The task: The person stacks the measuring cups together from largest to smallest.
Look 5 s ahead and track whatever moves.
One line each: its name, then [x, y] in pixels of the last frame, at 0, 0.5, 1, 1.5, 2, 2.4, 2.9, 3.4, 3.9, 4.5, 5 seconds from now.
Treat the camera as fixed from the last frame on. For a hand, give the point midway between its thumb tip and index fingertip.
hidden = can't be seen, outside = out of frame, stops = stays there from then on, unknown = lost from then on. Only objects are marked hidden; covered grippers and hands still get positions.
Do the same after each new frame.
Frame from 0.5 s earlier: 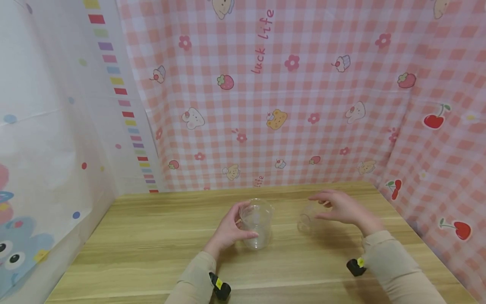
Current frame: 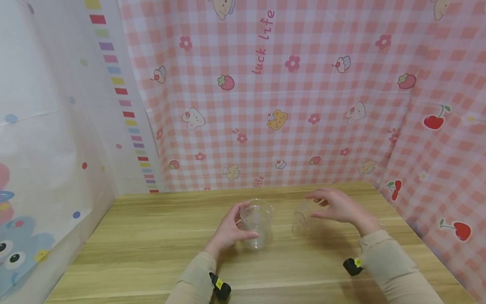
medium clear plastic measuring cup: [305, 212] [302, 206] [298, 201] [292, 196] [284, 194] [275, 193] [267, 198] [262, 204] [258, 208] [256, 213] [254, 215]
right hand: [303, 204] [299, 199] [296, 194] [291, 190] [283, 189] [276, 188] [267, 193] [261, 198] [256, 203] [253, 209] [250, 212]

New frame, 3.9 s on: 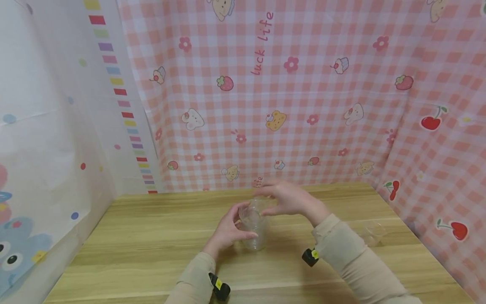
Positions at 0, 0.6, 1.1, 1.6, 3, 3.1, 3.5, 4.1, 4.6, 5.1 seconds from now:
medium clear plastic measuring cup: [257, 209] [255, 213] [253, 215] [253, 217] stops
right hand: [255, 204] [252, 210] [249, 213] [248, 214] stops

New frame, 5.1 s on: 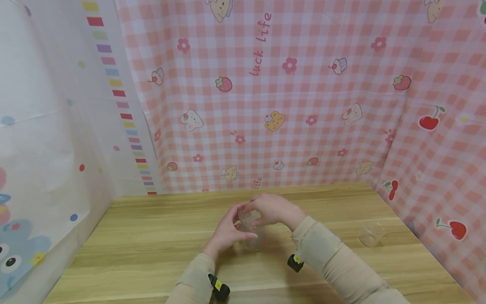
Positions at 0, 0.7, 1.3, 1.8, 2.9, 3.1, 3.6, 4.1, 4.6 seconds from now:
right hand: [246, 218] [247, 218] [247, 218] [246, 218] [262, 210] [267, 209] [280, 209] [296, 213] [312, 216]

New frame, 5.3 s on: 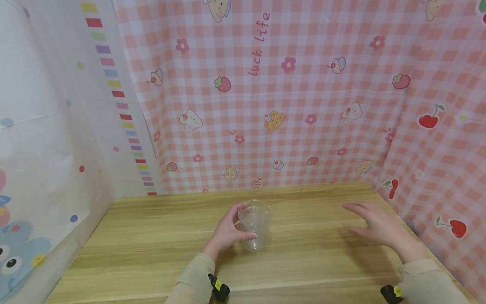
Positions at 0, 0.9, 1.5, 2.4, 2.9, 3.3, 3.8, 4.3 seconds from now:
small clear plastic measuring cup: [372, 232] [372, 232] [372, 232] [370, 234] [364, 231] [352, 228] [335, 223] [320, 218]
right hand: [339, 214] [357, 221] [359, 223] [359, 224] [354, 223] [344, 219] [327, 214] [314, 210]

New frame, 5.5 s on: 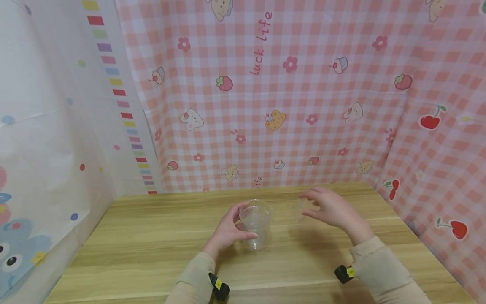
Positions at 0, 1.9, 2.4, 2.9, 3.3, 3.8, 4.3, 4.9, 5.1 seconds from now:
small clear plastic measuring cup: [302, 208] [272, 196] [264, 202] [259, 207] [255, 211] [253, 215] stops
right hand: [297, 202] [269, 193] [262, 197] [257, 203] [253, 206] [250, 210] [249, 214] stops

